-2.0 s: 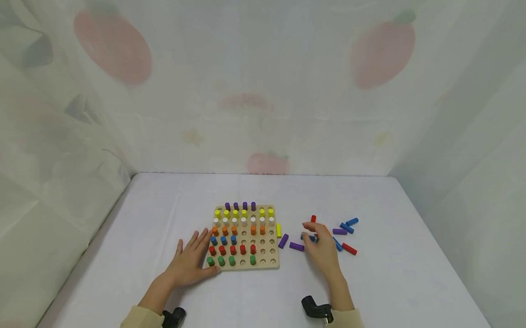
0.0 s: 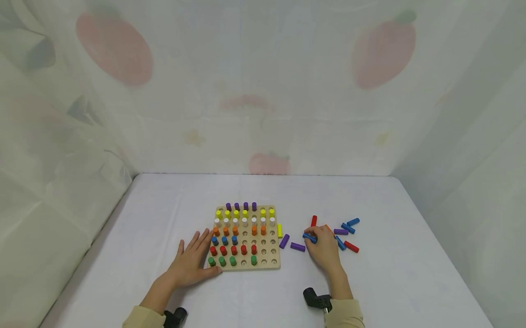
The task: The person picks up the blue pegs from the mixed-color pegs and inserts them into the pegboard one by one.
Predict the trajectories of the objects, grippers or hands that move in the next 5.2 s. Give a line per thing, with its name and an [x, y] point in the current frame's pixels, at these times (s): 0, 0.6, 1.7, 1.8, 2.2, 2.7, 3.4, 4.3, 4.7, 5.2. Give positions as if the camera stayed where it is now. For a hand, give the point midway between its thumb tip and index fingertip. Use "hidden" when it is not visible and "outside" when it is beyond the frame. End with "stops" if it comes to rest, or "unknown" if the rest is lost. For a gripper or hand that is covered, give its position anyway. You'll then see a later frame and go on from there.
blue peg: [310, 238] [311, 234] [289, 234] [287, 234] [277, 233] [268, 231] [254, 235] [245, 236] stops
right hand: [301, 237] [301, 235] [280, 233] [278, 233] [268, 232] [259, 231] [244, 235] [236, 238] stops

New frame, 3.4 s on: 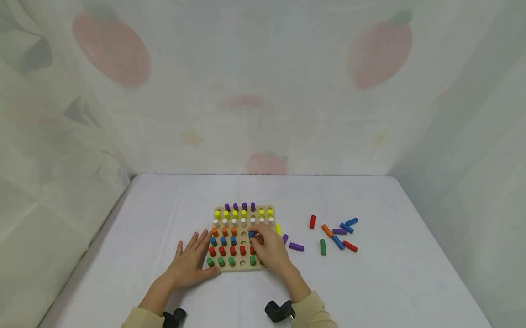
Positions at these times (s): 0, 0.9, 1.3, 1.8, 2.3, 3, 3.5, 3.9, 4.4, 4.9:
blue peg: [252, 235] [244, 236] [244, 237] stops
right hand: [243, 236] [235, 238] [235, 239] [235, 240] [235, 239] [240, 238] [251, 235] [269, 232] [294, 229] [317, 229]

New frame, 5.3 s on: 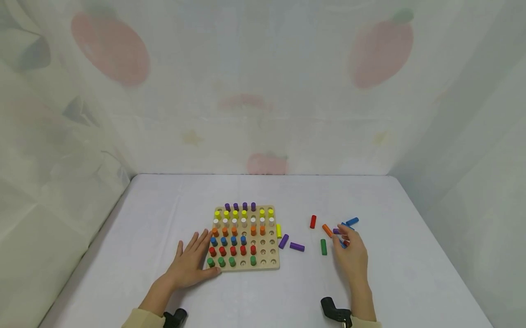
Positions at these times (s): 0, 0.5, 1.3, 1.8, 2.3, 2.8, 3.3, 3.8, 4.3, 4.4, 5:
blue peg: [341, 243] [341, 243] [339, 242] [338, 241] [339, 241] [333, 238] [321, 236] [308, 232] [291, 231] [289, 232] [276, 234]
right hand: [331, 233] [334, 238] [332, 240] [332, 241] [332, 240] [324, 236] [312, 234] [301, 233] [284, 233] [281, 234] [268, 237]

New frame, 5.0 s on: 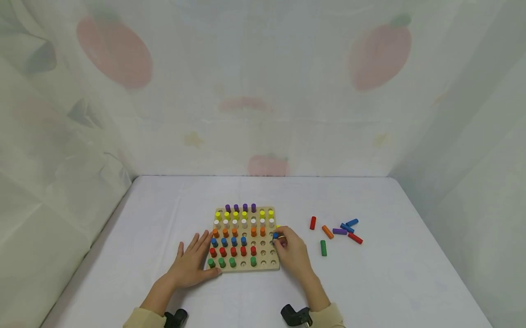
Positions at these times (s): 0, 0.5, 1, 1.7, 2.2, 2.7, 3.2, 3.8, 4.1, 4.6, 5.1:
blue peg: [276, 235] [263, 236] [258, 236] [255, 237] stops
right hand: [268, 237] [255, 237] [249, 238] [246, 240] [246, 240] [246, 241] [246, 241] [253, 238] [262, 237] [288, 230] [314, 228]

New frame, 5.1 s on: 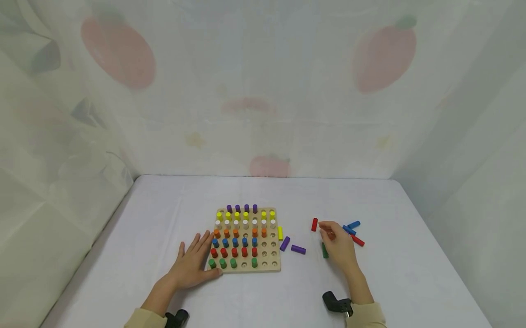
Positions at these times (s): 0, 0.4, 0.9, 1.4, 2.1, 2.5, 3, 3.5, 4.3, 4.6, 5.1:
blue peg: [349, 230] [349, 230] [349, 230] [349, 229] [349, 229] [349, 228] [348, 224] [335, 224] [314, 223] [306, 224] [295, 227]
right hand: [315, 229] [333, 226] [345, 228] [346, 231] [344, 231] [344, 229] [343, 225] [330, 225] [307, 223] [300, 225] [288, 229]

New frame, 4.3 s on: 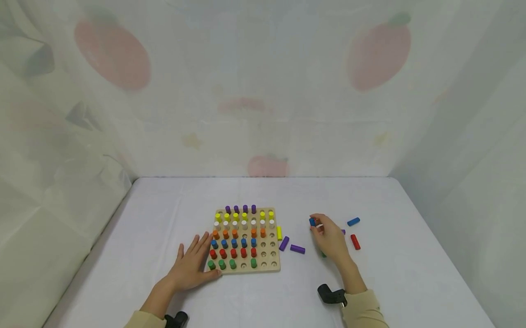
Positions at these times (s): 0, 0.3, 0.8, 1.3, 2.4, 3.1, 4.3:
blue peg: [312, 222] [305, 223] [294, 227] [285, 231] [268, 236] [264, 238] [263, 241]
right hand: [306, 223] [298, 225] [287, 229] [277, 233] [260, 239] [256, 240] [256, 243]

